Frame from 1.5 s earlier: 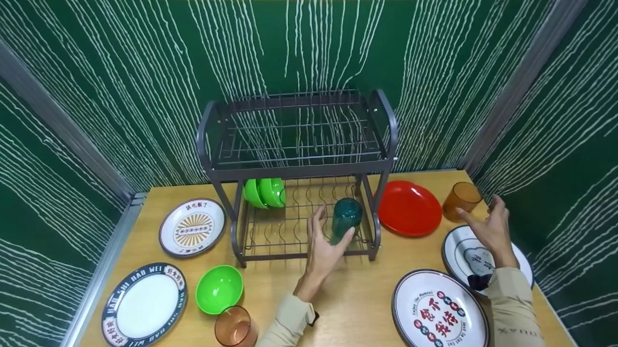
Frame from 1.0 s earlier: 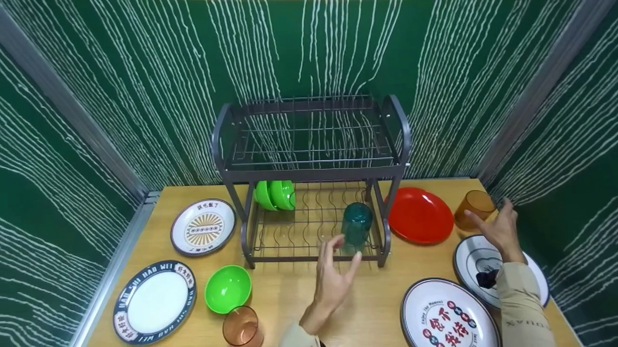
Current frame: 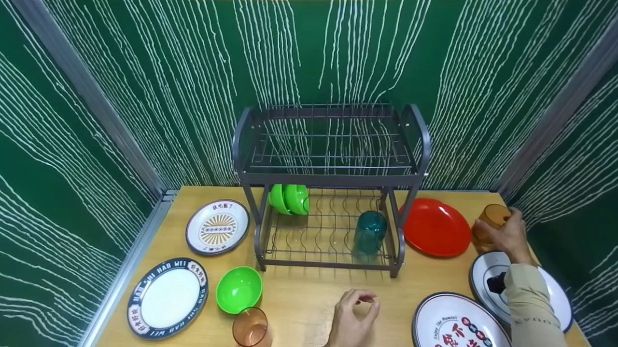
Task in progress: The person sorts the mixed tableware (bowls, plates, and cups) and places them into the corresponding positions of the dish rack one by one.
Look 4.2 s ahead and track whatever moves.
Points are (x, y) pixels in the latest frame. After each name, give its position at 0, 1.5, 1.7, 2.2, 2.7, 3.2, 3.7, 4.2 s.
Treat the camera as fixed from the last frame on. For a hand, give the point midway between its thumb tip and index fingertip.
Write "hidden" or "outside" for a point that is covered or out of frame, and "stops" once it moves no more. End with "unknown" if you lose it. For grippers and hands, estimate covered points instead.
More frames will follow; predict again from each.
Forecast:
amber translucent cup: (491, 225) (488, 233) (481, 241) (467, 259) (445, 279) (422, 297) (404, 309) (394, 310)
left hand: (389, 296) (392, 300) (392, 301) (392, 301) (394, 298) (398, 297) (405, 306) (403, 309)
right hand: (507, 212) (501, 222) (493, 230) (478, 248) (453, 268) (428, 287) (411, 299) (406, 298)

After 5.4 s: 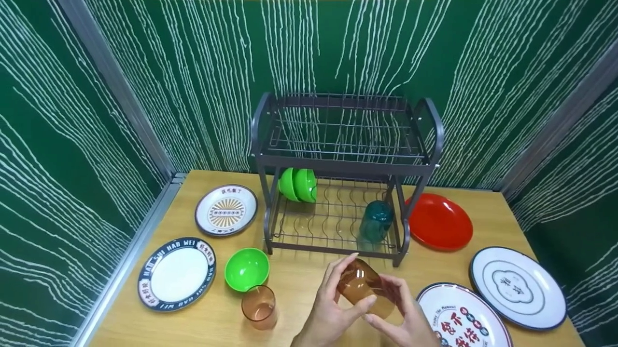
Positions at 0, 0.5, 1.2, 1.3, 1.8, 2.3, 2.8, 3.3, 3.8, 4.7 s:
amber translucent cup: (365, 287) (354, 280) (320, 242) (317, 237) (302, 214) (299, 207) (302, 209) (302, 211) (300, 213) hidden
left hand: (377, 274) (376, 267) (343, 230) (339, 225) (321, 205) (319, 199) (317, 204) (316, 204) (314, 204) (311, 203)
right hand: (384, 292) (369, 282) (357, 288) (355, 290) (345, 300) (342, 307) (343, 311) stops

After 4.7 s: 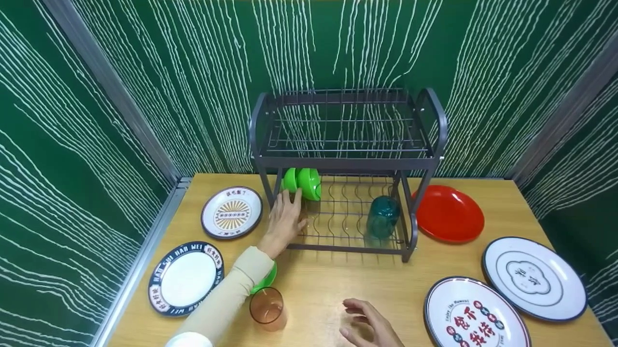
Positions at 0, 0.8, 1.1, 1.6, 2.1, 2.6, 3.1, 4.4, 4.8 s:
pinkish-orange translucent cup: (268, 309) (268, 309) (268, 309) (268, 309) (253, 317) (252, 320) (255, 318) stops
left hand: (316, 202) (303, 204) (268, 224) (286, 219) (283, 218) (267, 224) (264, 220) (246, 247) (246, 256)
right hand: (356, 311) (331, 298) (323, 294) (263, 320) (270, 317) (274, 316) (272, 316) (291, 279) (288, 271)

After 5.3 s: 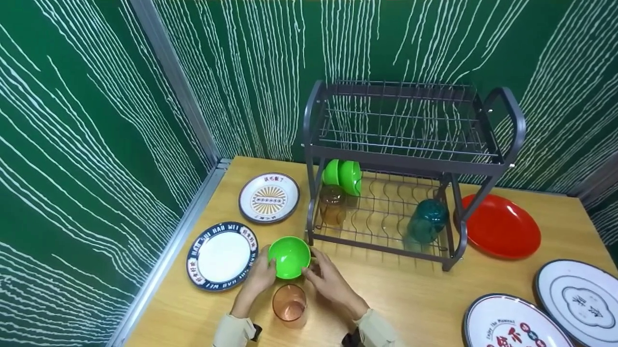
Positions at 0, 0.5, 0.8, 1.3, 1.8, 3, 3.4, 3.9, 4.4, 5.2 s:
green plastic bowl: (289, 257) (291, 255) (290, 253) (291, 246) (306, 238) (349, 209) (358, 205) (372, 199) (375, 190) (377, 181)
left hand: (284, 250) (286, 247) (289, 242) (294, 234) (313, 225) (364, 194) (374, 189) (389, 183) (394, 176) (396, 171)
right hand: (319, 255) (320, 250) (319, 248) (317, 242) (344, 245) (417, 234) (439, 231) (472, 220) (488, 213) (477, 210)

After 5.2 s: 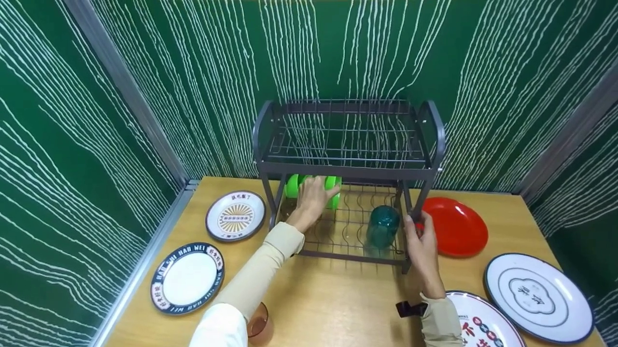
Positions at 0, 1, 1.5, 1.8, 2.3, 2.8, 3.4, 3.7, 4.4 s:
left hand: (348, 181) (351, 181) (350, 185) (348, 184) (347, 185) (342, 187) (346, 181) (349, 182) (333, 204)
right hand: (422, 212) (422, 213) (423, 213) (423, 213) (423, 214) (422, 214) (428, 219) (430, 230) (422, 247)

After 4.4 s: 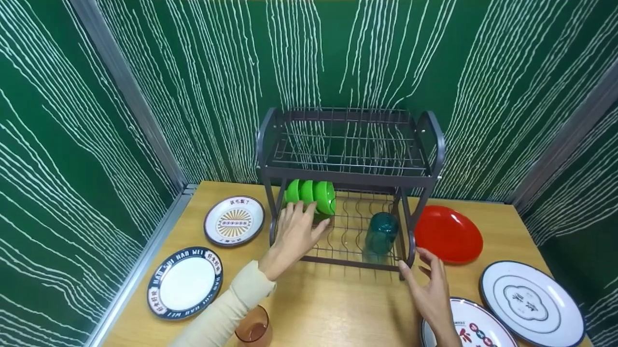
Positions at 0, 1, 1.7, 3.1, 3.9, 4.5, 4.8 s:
pinkish-orange translucent cup: (254, 328) (254, 328) (254, 328) (272, 316) (320, 303) (346, 298) (349, 297)
left hand: (334, 210) (303, 247) (289, 278) (292, 307) (337, 292) (360, 289) (362, 289)
right hand: (421, 253) (420, 273) (419, 279) (396, 288) (386, 289) (379, 286) (373, 283)

